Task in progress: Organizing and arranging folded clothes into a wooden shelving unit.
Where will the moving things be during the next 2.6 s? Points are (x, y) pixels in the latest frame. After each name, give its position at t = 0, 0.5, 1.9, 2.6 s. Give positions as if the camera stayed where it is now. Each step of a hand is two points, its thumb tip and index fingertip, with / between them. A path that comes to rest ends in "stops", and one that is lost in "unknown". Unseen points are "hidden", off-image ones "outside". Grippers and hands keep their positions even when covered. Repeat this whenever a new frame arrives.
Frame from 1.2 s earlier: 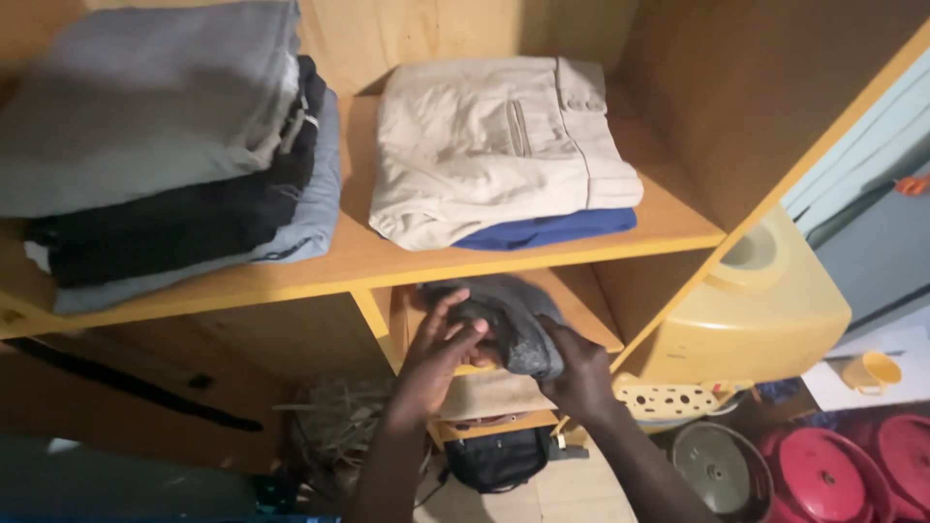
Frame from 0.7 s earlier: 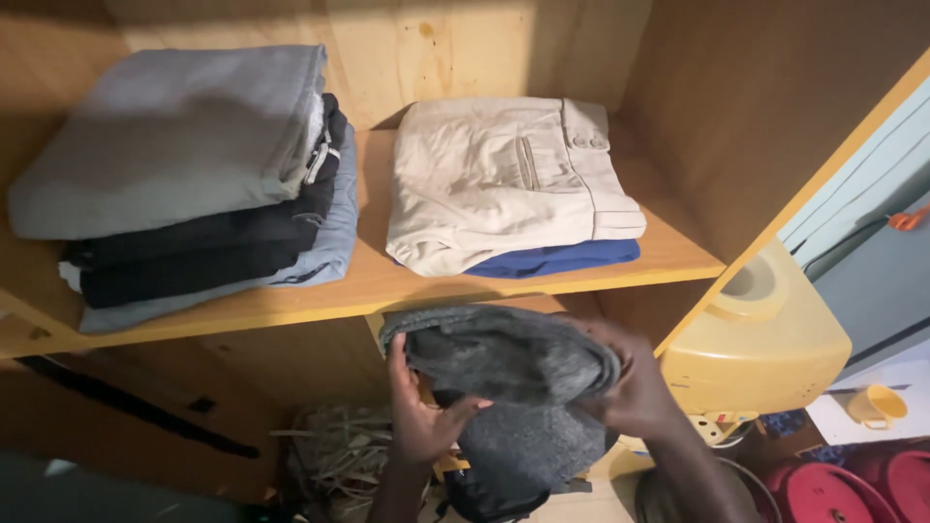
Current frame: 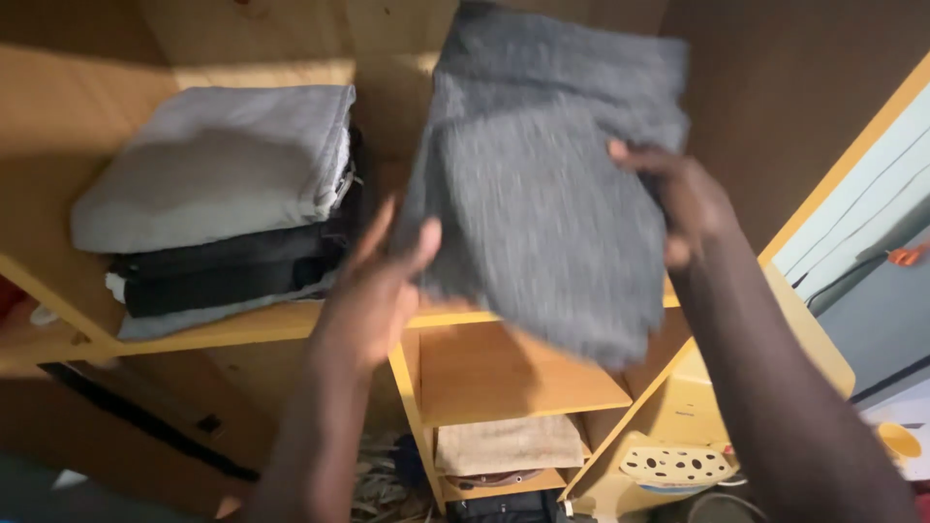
folded dark gray trousers: (545, 182) (509, 181) (522, 190) (563, 207)
left hand: (425, 234)/(419, 196) (439, 201)/(432, 191) (502, 208)/(467, 174) (508, 221)/(489, 194)
right hand: (616, 156)/(597, 153) (522, 238)/(526, 165) (524, 186)/(528, 154) (619, 226)/(617, 196)

